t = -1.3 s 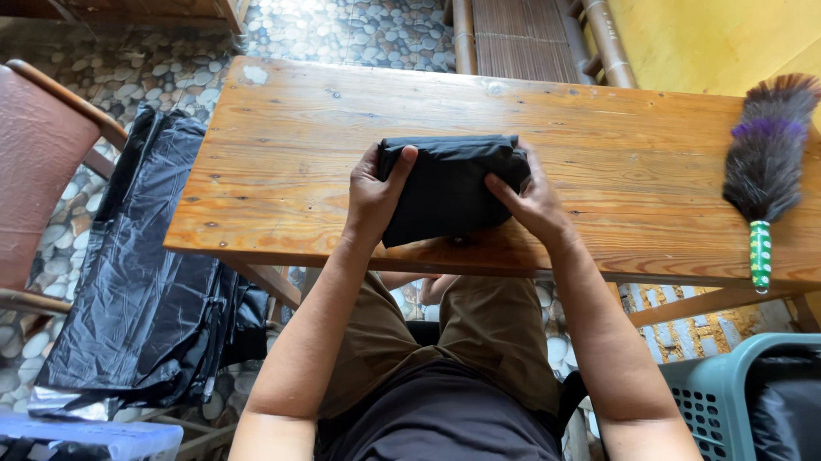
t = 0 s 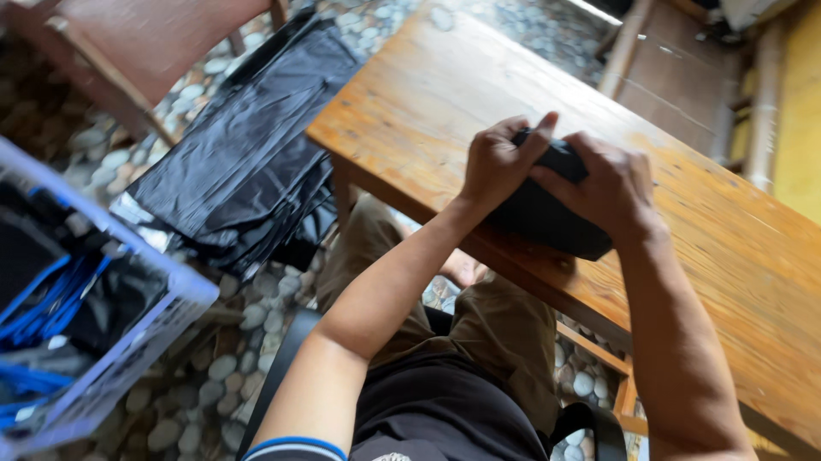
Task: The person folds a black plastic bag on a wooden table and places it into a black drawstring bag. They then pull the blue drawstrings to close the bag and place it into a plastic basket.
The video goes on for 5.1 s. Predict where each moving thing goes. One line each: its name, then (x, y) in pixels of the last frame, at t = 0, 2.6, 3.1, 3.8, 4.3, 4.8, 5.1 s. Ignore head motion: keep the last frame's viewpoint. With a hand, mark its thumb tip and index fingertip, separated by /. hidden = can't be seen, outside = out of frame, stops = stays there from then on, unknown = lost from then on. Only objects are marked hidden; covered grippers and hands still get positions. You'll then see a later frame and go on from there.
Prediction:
folded black plastic bag: (552, 199) hidden hidden (653, 224) (687, 253) (677, 246) (695, 225)
black pouch with blue zipper: hidden outside outside (533, 72) (550, 149) (519, 151) (580, 168)
left hand: (557, 119)/(526, 150) (58, 248)/(48, 256) outside (491, 84)/(501, 82) (604, 232)/(583, 224) (591, 158)/(577, 155) (662, 150)/(641, 149)

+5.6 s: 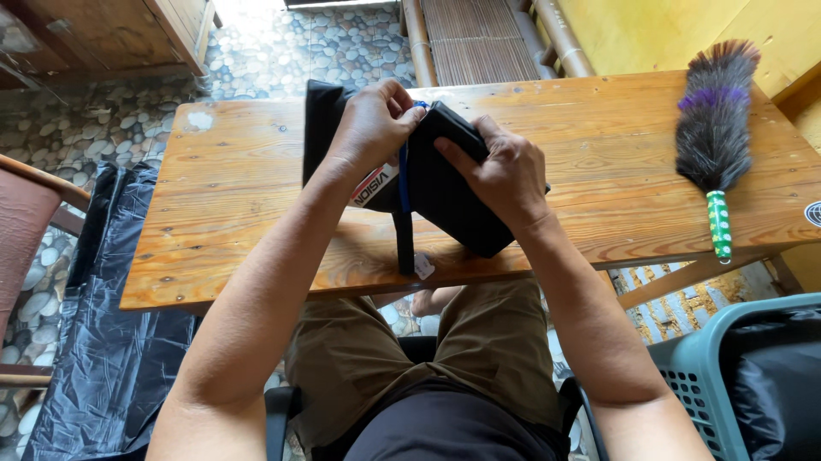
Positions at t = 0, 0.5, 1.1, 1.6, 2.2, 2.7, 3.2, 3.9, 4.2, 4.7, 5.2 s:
folded black plastic bag: (464, 182) (450, 185) (459, 213) (446, 193) (435, 209) (430, 218) hidden hidden hidden hidden hidden
black pouch with blue zipper: (357, 147) (345, 109) (334, 93) (399, 72) (416, 95) (433, 119) (440, 166) (439, 164) (397, 137) (389, 141) (441, 178)
left hand: (425, 109)/(414, 115) (423, 112)/(418, 115) (457, 140)/(453, 137) (402, 143)/(385, 118) (421, 171)/(399, 146) (418, 202)/(398, 174) (417, 238)/(400, 192) (428, 213)/(400, 189) (407, 180)/(395, 164) (385, 178)/(404, 159) (436, 161)/(440, 122)
right hand: (441, 141)/(468, 141) (423, 154)/(457, 146) (443, 146)/(448, 87) (473, 133)/(486, 112) (468, 190)/(486, 130) (469, 203)/(487, 128) (460, 224)/(466, 186) (448, 209)/(464, 182) (442, 177)/(464, 138) (429, 147)/(446, 128) (458, 154)/(441, 120)

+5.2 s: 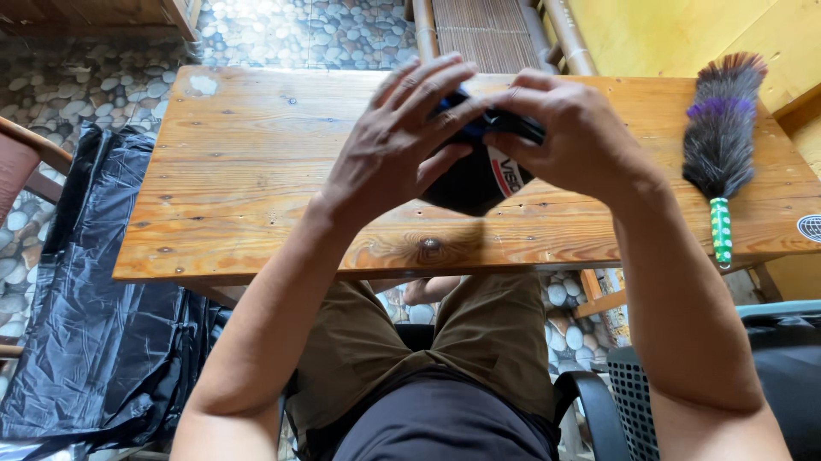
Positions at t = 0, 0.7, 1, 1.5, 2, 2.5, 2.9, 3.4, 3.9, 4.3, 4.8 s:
black pouch with blue zipper: (472, 160) (469, 175) (469, 172) (474, 172) (474, 170) (474, 172) (469, 175) (468, 174) (466, 178) stops
left hand: (469, 142)/(482, 99) (459, 153)/(452, 145) (461, 146)/(446, 146) (467, 147)/(458, 139) (478, 154)/(466, 133) (468, 147)/(454, 149) (463, 150)/(451, 148) (461, 157)/(456, 136) (460, 153)/(453, 146) (461, 162)/(448, 135) (457, 147)/(436, 145)
right hand: (490, 136)/(477, 99) (485, 161)/(490, 136) (490, 164)/(490, 143) (488, 162)/(493, 154) (493, 162)/(491, 158) (495, 154)/(502, 136) (490, 153)/(493, 139) (491, 151)/(489, 123) (474, 152)/(483, 148) (477, 154)/(485, 156) (475, 145)/(480, 132)

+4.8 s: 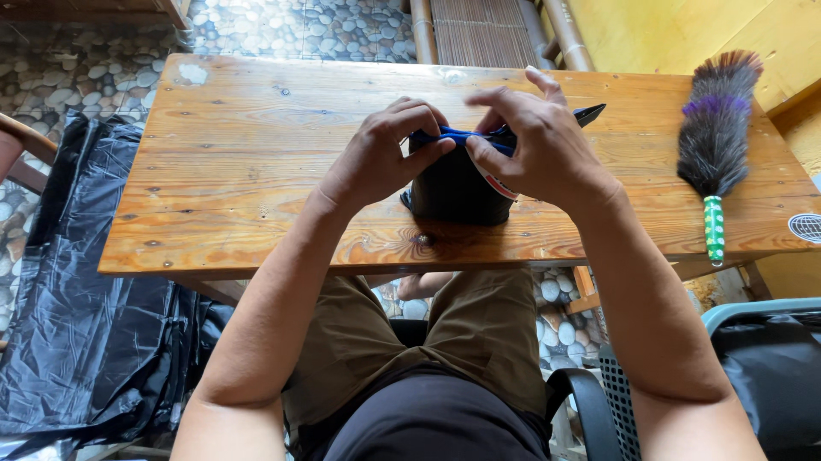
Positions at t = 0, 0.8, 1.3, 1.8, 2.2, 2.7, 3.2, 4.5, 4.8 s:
left hand: (453, 144)/(432, 141) (444, 140)/(443, 136) (426, 153)/(429, 146) (431, 139)/(434, 133) (433, 145)/(425, 158) (439, 145)/(439, 135) (427, 146)/(434, 124) (460, 165)/(463, 136) (470, 168)/(458, 148)
right hand: (472, 142)/(476, 129) (467, 142)/(461, 138) (397, 153)/(412, 129) (402, 124)/(415, 120) (411, 137)/(417, 129) (411, 133)/(412, 117) (428, 120)/(414, 117) (481, 146)/(483, 146) (475, 169)/(477, 155)

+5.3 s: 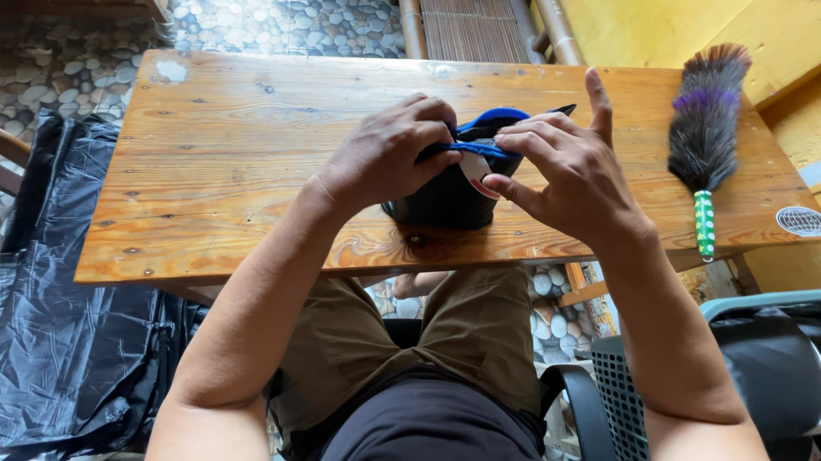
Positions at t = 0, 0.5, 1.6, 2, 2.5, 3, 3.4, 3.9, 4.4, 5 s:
left hand: (460, 157)/(446, 150) (456, 163)/(445, 155) (455, 163)/(448, 90) (448, 155)/(444, 135) (446, 147)/(442, 138) (444, 147)/(424, 129) (439, 153)/(413, 143) (431, 146)/(417, 136) (436, 151)/(424, 142) (424, 148)/(413, 145)
right hand: (476, 182)/(499, 145) (479, 176)/(500, 165) (468, 153)/(470, 145) (468, 151)/(469, 145) (459, 148)/(441, 110) (428, 125)/(424, 126) (439, 132)/(425, 127) (443, 156)/(454, 130) (436, 160)/(432, 132) (417, 125)/(424, 130)

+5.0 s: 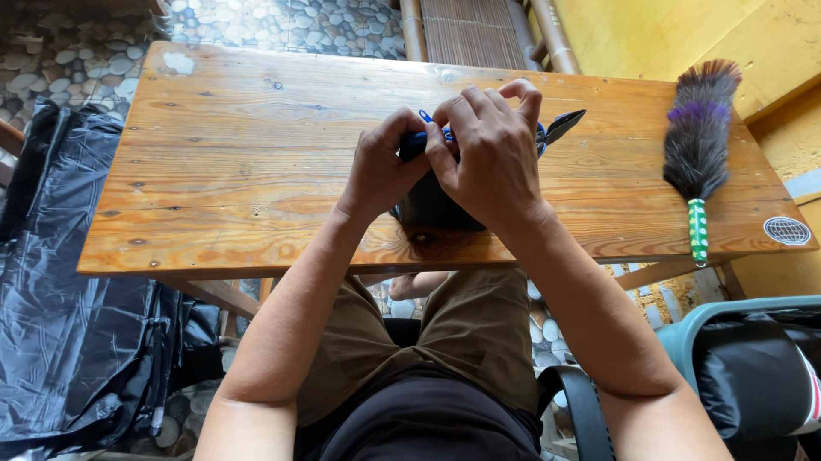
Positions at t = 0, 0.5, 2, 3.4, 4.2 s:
black pouch with blue zipper: (446, 179) (444, 179) (424, 174) stops
left hand: (434, 146)/(424, 142) (443, 147)/(428, 147) (449, 152)/(451, 138) (427, 133)/(429, 123) (408, 129)/(417, 128)
right hand: (432, 122)/(439, 127) (461, 131)/(477, 132) (471, 160)/(472, 138) (464, 141)/(465, 139) (469, 142)/(445, 138)

